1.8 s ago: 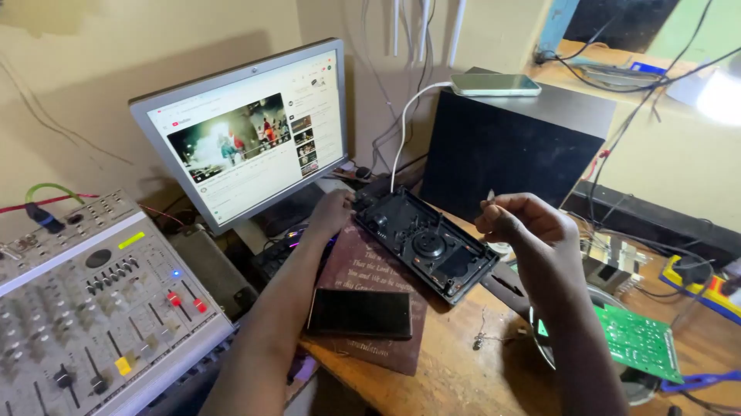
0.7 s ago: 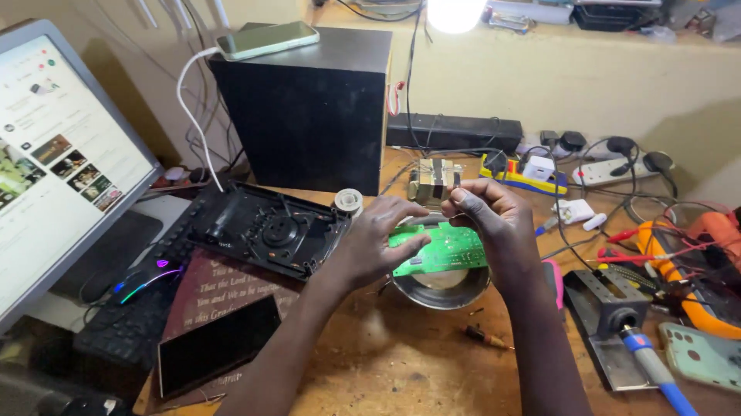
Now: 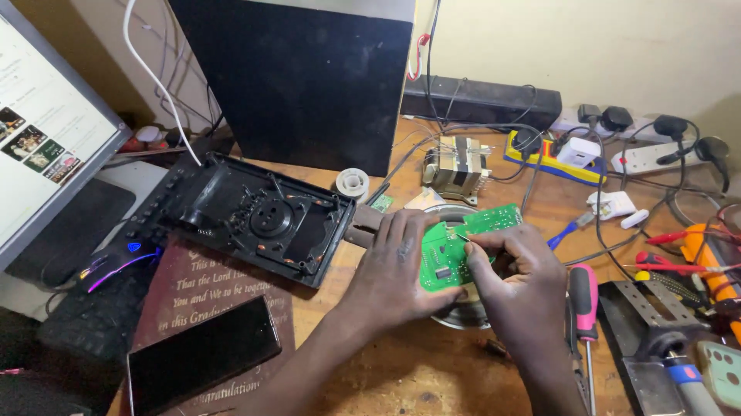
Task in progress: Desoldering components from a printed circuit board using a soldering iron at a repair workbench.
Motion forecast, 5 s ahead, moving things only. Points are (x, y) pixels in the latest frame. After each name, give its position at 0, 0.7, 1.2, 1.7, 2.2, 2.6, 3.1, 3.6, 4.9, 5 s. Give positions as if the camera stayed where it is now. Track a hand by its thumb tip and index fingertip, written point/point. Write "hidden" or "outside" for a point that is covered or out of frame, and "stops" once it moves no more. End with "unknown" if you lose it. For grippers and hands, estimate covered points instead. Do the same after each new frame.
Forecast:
left hand: (462, 289)/(438, 220) (459, 297)/(448, 227) stops

